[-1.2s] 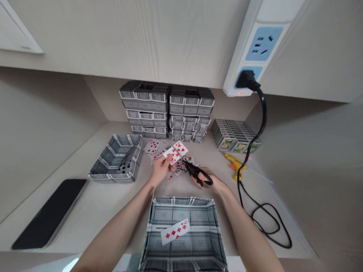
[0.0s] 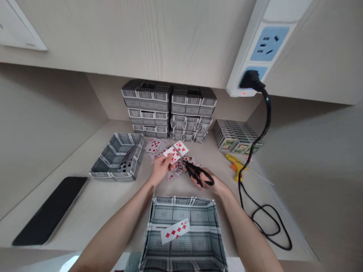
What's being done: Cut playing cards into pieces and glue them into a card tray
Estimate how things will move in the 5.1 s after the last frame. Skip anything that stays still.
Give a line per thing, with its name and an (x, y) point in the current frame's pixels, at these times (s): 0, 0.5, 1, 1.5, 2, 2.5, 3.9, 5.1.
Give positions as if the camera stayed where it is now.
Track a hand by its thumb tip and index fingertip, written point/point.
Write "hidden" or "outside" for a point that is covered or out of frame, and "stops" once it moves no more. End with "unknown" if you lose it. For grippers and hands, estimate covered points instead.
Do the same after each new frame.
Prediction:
right hand: (201, 174)/(187, 173) (204, 173)/(186, 172) (205, 172)/(185, 172) (200, 173)/(185, 171) (198, 174)/(186, 172) (195, 174)/(185, 172) (192, 176)/(188, 176) (190, 176)/(188, 177)

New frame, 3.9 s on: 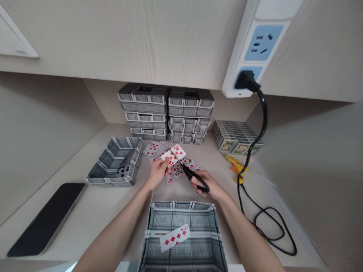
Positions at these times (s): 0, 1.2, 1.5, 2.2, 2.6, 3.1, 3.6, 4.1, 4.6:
black-handled scissors: (189, 173) (189, 173) (188, 171) (187, 164) (190, 163) stops
red hearts playing card: (174, 155) (173, 156) (171, 158) (176, 165) (182, 171) stops
left hand: (171, 158)/(170, 170) (171, 158)/(170, 169) (171, 158)/(170, 168) (181, 166)/(179, 170) (186, 173)/(184, 177) (186, 180)/(187, 165) (185, 174)/(186, 171) stops
right hand: (191, 180)/(187, 179) (189, 179)/(188, 181) (188, 178)/(185, 172) (193, 173)/(191, 162) (185, 179)/(185, 165) (187, 177)/(184, 166) (184, 178)/(184, 173) (187, 174)/(187, 171) (187, 173)/(187, 173)

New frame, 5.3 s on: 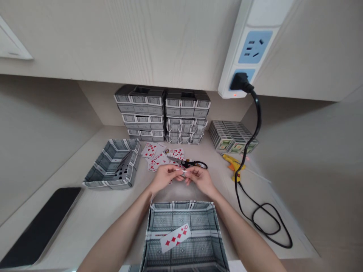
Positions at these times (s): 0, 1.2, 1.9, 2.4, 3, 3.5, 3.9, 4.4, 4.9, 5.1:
black-handled scissors: (188, 163) (188, 163) (188, 163) (188, 163) (188, 163) (188, 163) (188, 163) (191, 166) (196, 161) (200, 159)
red hearts playing card: (183, 172) (184, 176) (185, 176) (184, 174) (183, 170) (181, 168) (183, 169) (173, 161) (168, 156) (170, 158)
left hand: (184, 172)/(183, 173) (185, 178)/(181, 181) (185, 175)/(181, 184) (183, 168)/(180, 179) (181, 165)/(178, 174) (181, 167)/(181, 171) (181, 168)/(180, 174) (172, 160)/(171, 165) (171, 158)/(170, 159) (171, 158)/(171, 165)
right hand: (186, 174)/(185, 174) (183, 181)/(187, 185) (184, 179)/(185, 184) (185, 175)/(184, 179) (189, 167)/(183, 175) (187, 172)/(182, 170) (188, 171)/(184, 173) (198, 173)/(197, 160) (200, 165)/(207, 158) (200, 167)/(204, 155)

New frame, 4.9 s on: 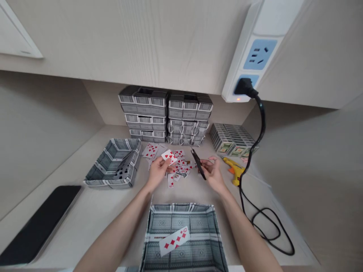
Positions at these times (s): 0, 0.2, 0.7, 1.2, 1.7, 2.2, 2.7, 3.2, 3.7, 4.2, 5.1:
black-handled scissors: (198, 162) (202, 161) (195, 172) (188, 176) stops
left hand: (173, 159)/(171, 160) (172, 159)/(171, 166) (171, 159)/(173, 165) (165, 157)/(167, 163) (173, 162)/(174, 168) (173, 161)/(174, 168) (174, 162)/(173, 168) (174, 162)/(173, 169) (173, 162)/(172, 169) stops
right hand: (201, 167)/(208, 160) (202, 169)/(205, 158) (196, 179)/(191, 171) (192, 180)/(184, 179) (192, 180)/(182, 181) (193, 179)/(182, 181) (192, 180)/(182, 181) (190, 181)/(182, 182) (188, 182)/(182, 181) stops

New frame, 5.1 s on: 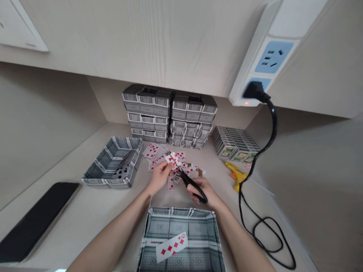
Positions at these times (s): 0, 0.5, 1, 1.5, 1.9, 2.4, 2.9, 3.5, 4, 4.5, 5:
black-handled scissors: (187, 180) (187, 179) (203, 166) (197, 166) stops
red hearts playing card: (171, 160) (170, 160) (175, 165) (173, 163) (174, 163) (176, 164) (177, 165) (188, 172) (186, 171) (186, 172) (186, 174)
left hand: (173, 164)/(170, 173) (174, 163)/(171, 173) (178, 168)/(174, 178) (176, 166)/(174, 162) (177, 164)/(179, 158) (180, 158)/(181, 151) (184, 170)/(183, 166) (186, 178)/(187, 174) (184, 174)/(182, 174) (184, 175)/(179, 175) (185, 175)/(178, 176)
right hand: (187, 187)/(183, 186) (186, 187)/(182, 186) (198, 170)/(198, 175) (200, 175)/(201, 165) (202, 175)/(204, 167) (201, 175)/(201, 169) (195, 174)/(199, 160) (192, 175)/(190, 174) stops

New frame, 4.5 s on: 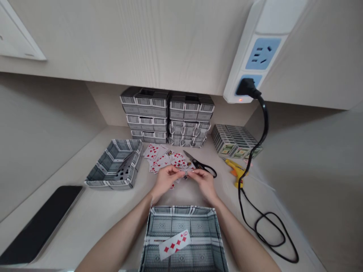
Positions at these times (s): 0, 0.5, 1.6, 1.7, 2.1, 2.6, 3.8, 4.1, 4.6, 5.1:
red hearts playing card: (186, 171) (186, 173) (186, 177) (185, 177) (184, 176) (184, 178) (184, 176) (184, 176) (184, 175) (179, 176)
left hand: (184, 174)/(179, 174) (185, 173)/(179, 175) (183, 172)/(183, 170) (182, 172)/(183, 171) (182, 170)/(184, 168) (186, 175)/(187, 174) (183, 172)/(187, 171) (183, 173)/(187, 170) (184, 172)/(189, 169) (187, 178)/(182, 178)
right hand: (189, 174)/(189, 174) (189, 173)/(191, 176) (191, 170)/(188, 174) (188, 175)/(184, 176) (185, 179)/(181, 176) (184, 180)/(179, 179) (183, 180)/(180, 182) (184, 182)/(181, 185) (184, 178)/(181, 183) (183, 181)/(185, 189)

